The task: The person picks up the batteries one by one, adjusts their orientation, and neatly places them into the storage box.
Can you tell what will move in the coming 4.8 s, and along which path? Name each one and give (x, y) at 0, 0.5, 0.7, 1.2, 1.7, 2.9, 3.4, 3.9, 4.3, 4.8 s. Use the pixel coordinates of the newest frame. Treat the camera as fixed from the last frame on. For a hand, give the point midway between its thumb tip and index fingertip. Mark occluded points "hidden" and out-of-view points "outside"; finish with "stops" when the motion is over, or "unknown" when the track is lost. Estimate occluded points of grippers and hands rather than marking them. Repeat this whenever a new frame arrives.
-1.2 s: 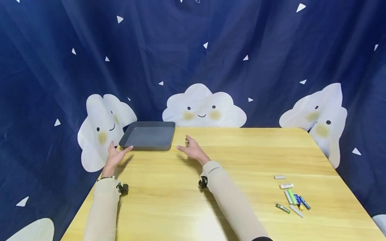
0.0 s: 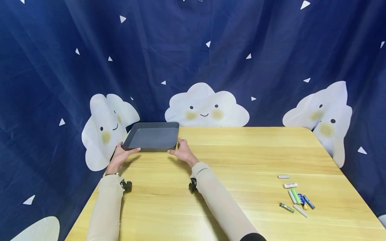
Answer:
dark gray storage tray: (152, 137) (154, 137) (155, 138) (162, 140) (169, 141) (190, 146) (201, 148) (210, 152) (216, 154) (217, 154)
left hand: (130, 145) (133, 145) (134, 145) (140, 146) (148, 147) (169, 152) (178, 155) (188, 158) (193, 161) (194, 158)
right hand: (170, 145) (170, 144) (170, 145) (180, 144) (187, 145) (209, 151) (219, 155) (231, 160) (237, 163) (237, 163)

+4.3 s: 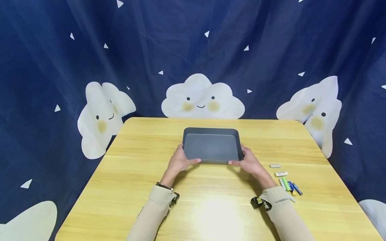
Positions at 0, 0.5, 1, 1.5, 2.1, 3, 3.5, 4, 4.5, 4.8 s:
right hand: (232, 154) (232, 154) (233, 155) (235, 156) (235, 153) (272, 151) (275, 166) (275, 167) stops

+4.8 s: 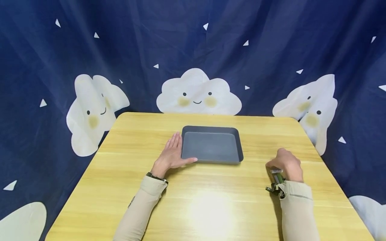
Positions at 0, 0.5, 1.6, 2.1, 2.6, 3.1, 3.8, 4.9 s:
light gray battery: hidden (267, 157) (236, 134) (217, 129) (202, 134) (196, 138) (190, 144) (189, 147)
right hand: (274, 166) (265, 162) (234, 134) (215, 129) (201, 133) (194, 138) (188, 145) (187, 147)

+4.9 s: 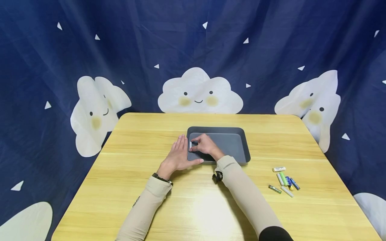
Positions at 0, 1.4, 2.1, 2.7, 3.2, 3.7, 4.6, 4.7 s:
right hand: (188, 146) (190, 146) (211, 134) (251, 135) (274, 146) (281, 164) (278, 174) (278, 174)

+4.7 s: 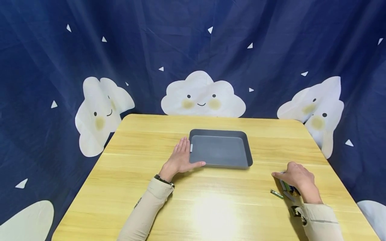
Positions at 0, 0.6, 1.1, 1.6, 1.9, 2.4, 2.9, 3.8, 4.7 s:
white labeled battery: (282, 172) (279, 167) (271, 159) (263, 152) (255, 149) (243, 143) (230, 140) (209, 141) (202, 145)
right hand: (281, 178) (278, 174) (268, 161) (260, 153) (254, 150) (241, 145) (229, 143) (208, 145) (200, 147)

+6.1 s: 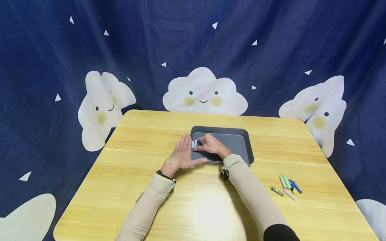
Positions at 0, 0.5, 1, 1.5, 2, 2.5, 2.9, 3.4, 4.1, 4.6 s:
right hand: (193, 146) (193, 145) (193, 147) (198, 141) (207, 139) (226, 140) (252, 143) (280, 152) (294, 171) (289, 182)

